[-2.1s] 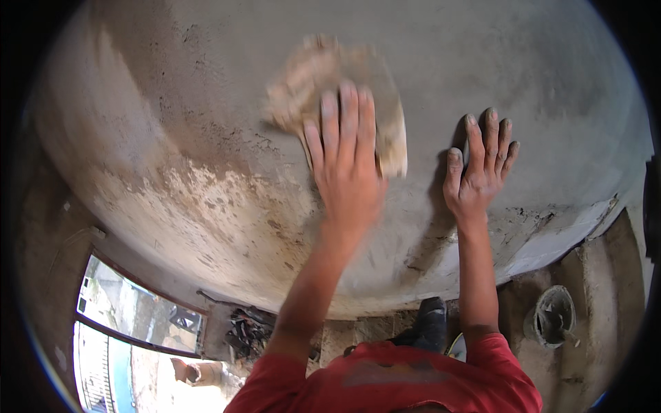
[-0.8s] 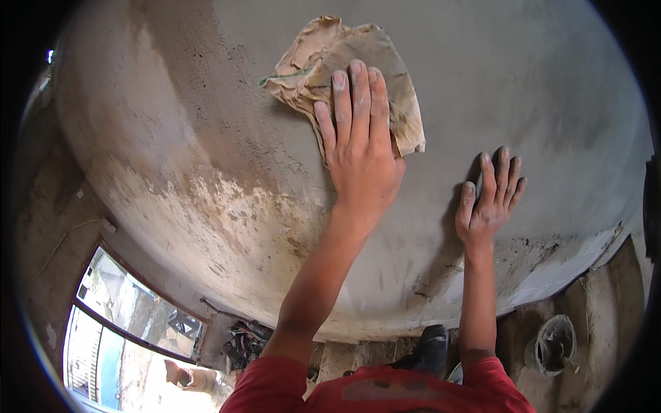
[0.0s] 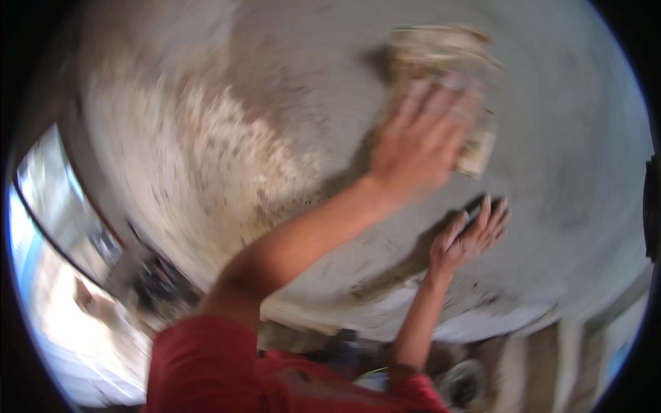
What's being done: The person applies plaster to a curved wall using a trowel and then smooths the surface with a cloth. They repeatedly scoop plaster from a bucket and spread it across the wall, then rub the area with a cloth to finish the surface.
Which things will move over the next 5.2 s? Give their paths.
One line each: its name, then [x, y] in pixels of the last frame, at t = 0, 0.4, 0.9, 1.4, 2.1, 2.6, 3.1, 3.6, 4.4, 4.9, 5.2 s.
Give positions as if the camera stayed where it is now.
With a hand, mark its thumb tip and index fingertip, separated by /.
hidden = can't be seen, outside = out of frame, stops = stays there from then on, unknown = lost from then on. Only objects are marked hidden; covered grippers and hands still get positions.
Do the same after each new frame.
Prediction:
crumpled tan paper rag: [444, 88] [455, 87] [386, 136] [362, 138] [379, 109] [377, 62] outside outside [425, 41] [396, 109] [372, 204]
left hand: [445, 148]/[463, 111] [456, 147]/[476, 110] [408, 164]/[425, 120] [378, 176]/[398, 124] [394, 151]/[410, 101] [387, 104]/[411, 47] [407, 43]/outside [419, 18]/outside [408, 100]/[453, 55] [382, 189]/[403, 141] [381, 233]/[400, 188]
right hand: [462, 212]/[488, 195] [467, 213]/[492, 198] [463, 217]/[485, 200] [461, 215]/[484, 199] [460, 216]/[483, 200] [460, 215]/[481, 199] [461, 215]/[482, 199] [471, 178]/[499, 159] [544, 77]/[566, 64] stops

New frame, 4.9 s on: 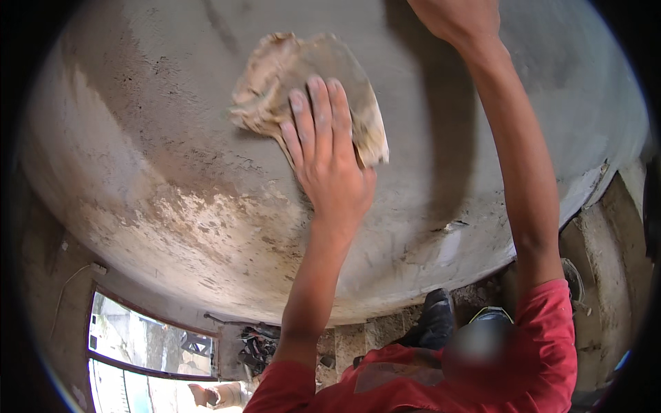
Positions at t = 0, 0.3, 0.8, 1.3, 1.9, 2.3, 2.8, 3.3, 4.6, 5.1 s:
crumpled tan paper rag: [310, 95] [357, 186] [338, 143] [317, 107] [365, 179] [377, 173] [382, 151] [393, 129] [302, 144] [300, 140]
left hand: [358, 166]/[334, 118] [386, 203]/[368, 157] [377, 187]/[356, 143] [372, 177]/[351, 137] [390, 183]/[378, 140] [400, 189]/[397, 143] [404, 175]/[405, 123] [408, 176]/[412, 135] [356, 193]/[330, 154] [363, 187]/[331, 155]

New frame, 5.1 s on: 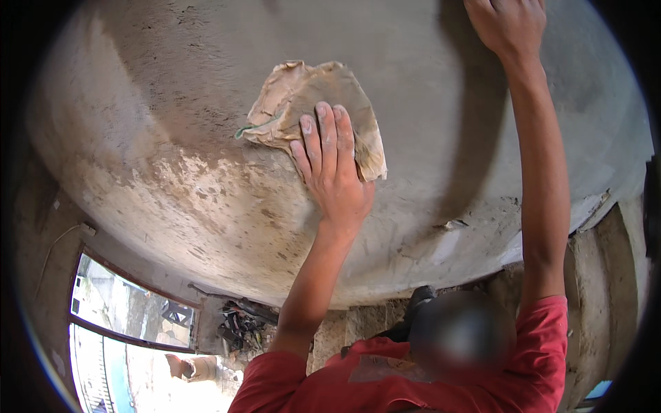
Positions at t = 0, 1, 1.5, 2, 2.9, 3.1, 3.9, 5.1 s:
crumpled tan paper rag: [316, 115] [363, 161] [392, 184] [388, 173] outside outside hidden outside
left hand: [373, 172]/[346, 133] [391, 189]/[384, 151] [405, 193]/[416, 156] [405, 188]/[408, 148] [364, 55]/outside [356, 50]/outside unknown

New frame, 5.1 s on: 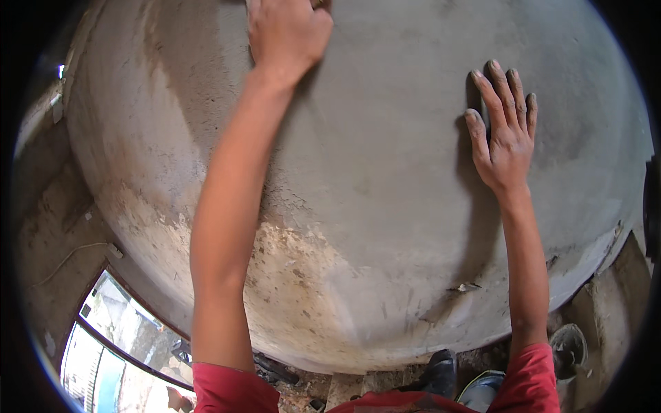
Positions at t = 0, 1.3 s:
crumpled tan paper rag: [315, 3] outside
left hand: [322, 33]/outside outside

